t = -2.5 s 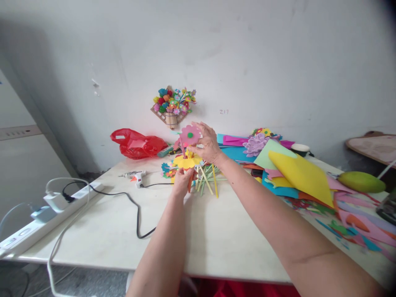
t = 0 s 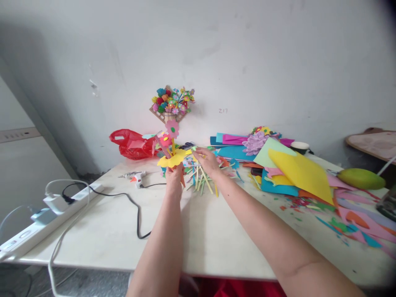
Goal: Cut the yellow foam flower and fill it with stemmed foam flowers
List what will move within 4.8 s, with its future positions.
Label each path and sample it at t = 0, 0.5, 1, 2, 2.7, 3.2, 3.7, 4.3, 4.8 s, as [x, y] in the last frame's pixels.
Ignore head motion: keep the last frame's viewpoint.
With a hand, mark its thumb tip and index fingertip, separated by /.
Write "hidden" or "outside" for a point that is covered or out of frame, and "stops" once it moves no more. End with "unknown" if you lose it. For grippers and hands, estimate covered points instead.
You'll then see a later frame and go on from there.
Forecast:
orange cone bouquet with yellow foam collar: [174, 160] [172, 165] [162, 167] hidden [176, 158] [182, 160] [185, 160] stops
pink foam flower with green center: [173, 130] [158, 155] [159, 158] hidden [168, 146] [173, 146] [180, 145] [184, 145] [186, 147]
teal foam flower with purple stem: hidden hidden hidden [180, 133] [230, 114] [242, 109] [233, 110] [215, 113] [204, 122]
left hand: [183, 162]/[179, 163] [183, 164]/[176, 161] [173, 165]/[167, 163] unknown
right hand: [194, 153]/[193, 155] [192, 172]/[190, 173] [190, 166]/[188, 166] [188, 152]/[188, 156] [215, 136]/[214, 140] [214, 129]/[215, 133] [205, 133]/[207, 139] [196, 140]/[199, 148] [194, 143]/[197, 152]

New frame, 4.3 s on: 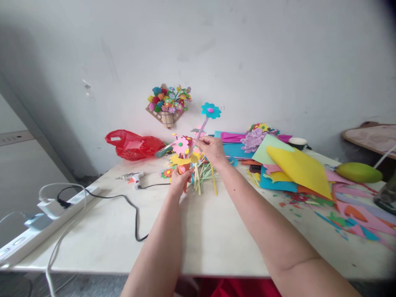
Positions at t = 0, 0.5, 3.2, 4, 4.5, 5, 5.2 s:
orange cone bouquet with yellow foam collar: [183, 160] [184, 160] [171, 162] [172, 159] [174, 158] [177, 159] [180, 159]
teal foam flower with purple stem: [211, 111] [200, 120] [158, 128] [166, 126] [170, 127] [178, 127] [183, 126]
yellow stemmed foam flower with green center: hidden hidden hidden [202, 152] [206, 149] [211, 134] [216, 121]
left hand: [193, 169]/[187, 169] [194, 170]/[189, 170] [185, 163]/[177, 162] [186, 163]/[178, 165] [188, 163]/[180, 165] [190, 165]/[183, 166] [191, 166]/[186, 167]
right hand: [192, 139]/[196, 146] [190, 142]/[194, 150] [196, 168]/[198, 167] [198, 169]/[200, 170] [207, 166]/[205, 167] [208, 154]/[206, 155] [208, 141]/[209, 146]

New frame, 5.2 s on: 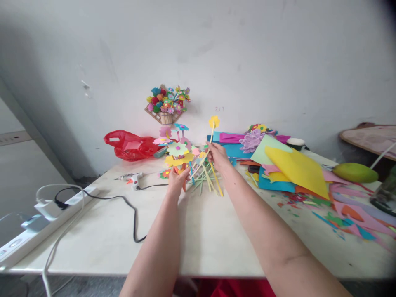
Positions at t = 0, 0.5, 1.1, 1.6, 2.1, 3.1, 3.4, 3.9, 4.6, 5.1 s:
orange cone bouquet with yellow foam collar: [179, 160] [181, 160] [185, 161] [182, 162] [181, 162] [179, 163] [178, 164] [169, 161] [174, 159] [175, 158]
teal foam flower with purple stem: [182, 127] [188, 128] [194, 128] [192, 127] [189, 126] [189, 127] [189, 127] [154, 128] [160, 147] [169, 136]
yellow stemmed foam flower with green center: [214, 122] [239, 101] [237, 79] [202, 95] hidden hidden hidden [168, 131] [173, 128] [174, 128]
left hand: [190, 167]/[184, 168] [190, 168]/[186, 169] [193, 169]/[187, 169] [193, 168]/[186, 168] [191, 168]/[185, 167] [190, 168]/[183, 165] [190, 168]/[183, 165] [181, 162]/[178, 161] [185, 163]/[178, 161] [184, 164]/[176, 161]
right hand: [206, 142]/[207, 146] [213, 124]/[211, 133] [204, 108]/[205, 121] [187, 128]/[193, 134] unknown

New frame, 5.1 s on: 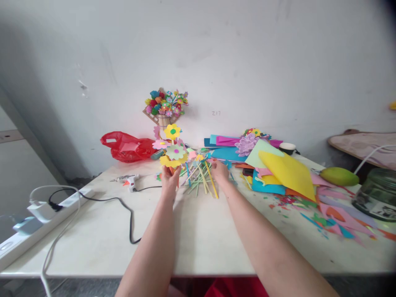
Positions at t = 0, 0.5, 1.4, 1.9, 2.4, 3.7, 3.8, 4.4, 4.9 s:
teal foam flower with purple stem: [167, 140] [176, 130] [190, 131] [189, 131] [184, 131] hidden hidden hidden hidden
right hand: [215, 166]/[213, 164] [216, 169]/[213, 166] [204, 176]/[205, 176] [204, 177]/[204, 177] [205, 174]/[205, 175] [203, 175]/[201, 173] [203, 173]/[201, 171] [196, 169]/[196, 172] [203, 149]/[205, 152]

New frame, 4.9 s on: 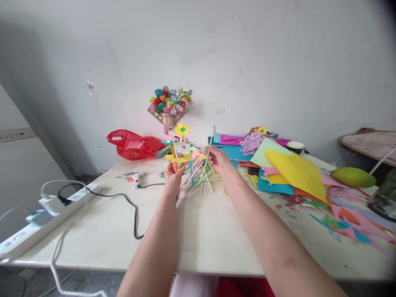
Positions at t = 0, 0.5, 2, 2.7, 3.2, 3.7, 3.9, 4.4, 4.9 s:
yellow stemmed foam flower with green center: [182, 130] [189, 130] [185, 130] [184, 132] [186, 131] [189, 131] stops
pale blue foam flower with yellow center: [215, 132] [238, 129] [214, 121] [205, 128] [201, 132] [200, 134] stops
right hand: [207, 146]/[209, 150] [220, 136]/[220, 140] [198, 136]/[202, 141] [191, 141]/[195, 147] [191, 142]/[193, 148] [192, 142]/[192, 143] [194, 142]/[194, 139] [195, 143]/[195, 143] [194, 144]/[194, 143]

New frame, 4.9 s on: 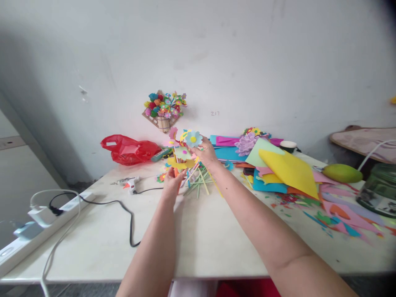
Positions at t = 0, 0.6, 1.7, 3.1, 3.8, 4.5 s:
orange cone bouquet with yellow foam collar: [179, 163] [177, 164] [177, 163] [173, 165] [172, 168] [170, 168]
yellow stemmed foam flower with green center: [185, 135] hidden [169, 134] [171, 135] [167, 139] [163, 137]
pale blue foam flower with yellow center: [193, 139] [180, 136] [176, 134] [180, 134] [176, 135] [172, 134]
left hand: [186, 171]/[182, 166] [180, 170]/[182, 170] [179, 168]/[183, 169] [185, 168]/[178, 163] [187, 171]/[182, 168] [184, 169]/[179, 170]
right hand: [188, 147]/[189, 147] [188, 155]/[187, 145] [189, 149]/[189, 152] [213, 159]/[213, 157] [212, 169]/[210, 169] [210, 177]/[204, 174]

